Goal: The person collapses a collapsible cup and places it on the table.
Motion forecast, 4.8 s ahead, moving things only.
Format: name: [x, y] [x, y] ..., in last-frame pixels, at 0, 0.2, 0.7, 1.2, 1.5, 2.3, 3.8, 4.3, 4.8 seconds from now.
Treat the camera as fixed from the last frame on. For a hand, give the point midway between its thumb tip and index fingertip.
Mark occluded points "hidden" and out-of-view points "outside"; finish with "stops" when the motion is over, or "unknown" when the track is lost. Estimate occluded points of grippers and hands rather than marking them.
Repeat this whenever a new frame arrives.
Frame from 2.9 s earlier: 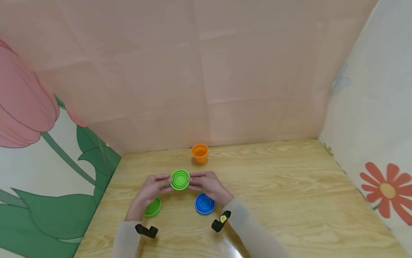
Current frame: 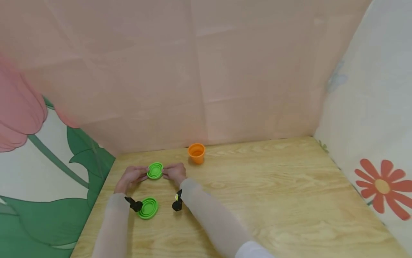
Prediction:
left hand: [156, 169] [155, 169] [154, 169] [152, 169] [150, 161] [178, 155] [203, 154] [204, 155] [208, 156]
right hand: [170, 170] [170, 171] [171, 171] [173, 170] [175, 168] [198, 148] [210, 154] [210, 155] [216, 155]

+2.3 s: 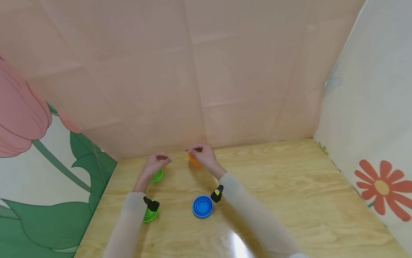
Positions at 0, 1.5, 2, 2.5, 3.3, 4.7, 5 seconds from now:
orange collapsible cup: [195, 158] [196, 157] [196, 157] [203, 157] [214, 175] [230, 199] [230, 196]
left hand: [178, 158] [202, 157] [203, 158] [207, 159] [219, 176] [233, 201] [232, 194]
right hand: [197, 151] [209, 157] [209, 158] [215, 158] [227, 175] [240, 200] [240, 196]

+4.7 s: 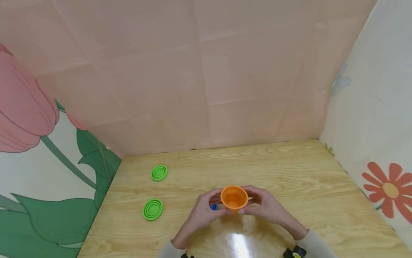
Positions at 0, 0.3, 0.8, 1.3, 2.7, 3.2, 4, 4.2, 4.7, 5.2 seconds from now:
left hand: [238, 200] [236, 194] [235, 191] [234, 193] [229, 189] [230, 192] [231, 191] [232, 191] [233, 194] [231, 194]
right hand: [245, 200] [245, 196] [245, 190] [245, 189] [242, 188] [243, 189] [241, 190] [241, 191] stops

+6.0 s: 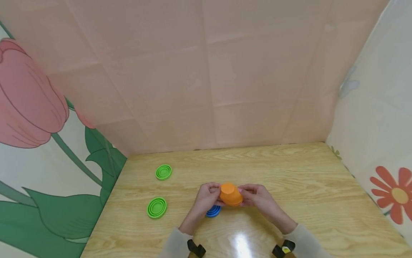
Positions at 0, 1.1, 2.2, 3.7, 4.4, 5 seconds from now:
left hand: [231, 189] [236, 193] [238, 194] stops

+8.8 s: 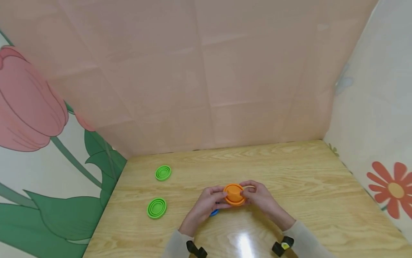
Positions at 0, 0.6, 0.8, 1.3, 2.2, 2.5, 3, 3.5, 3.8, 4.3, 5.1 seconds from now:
right hand: [248, 189] [246, 191] [246, 189] [243, 191] [245, 195] [243, 194] [241, 195] [242, 195] [242, 196] [245, 194] [242, 192]

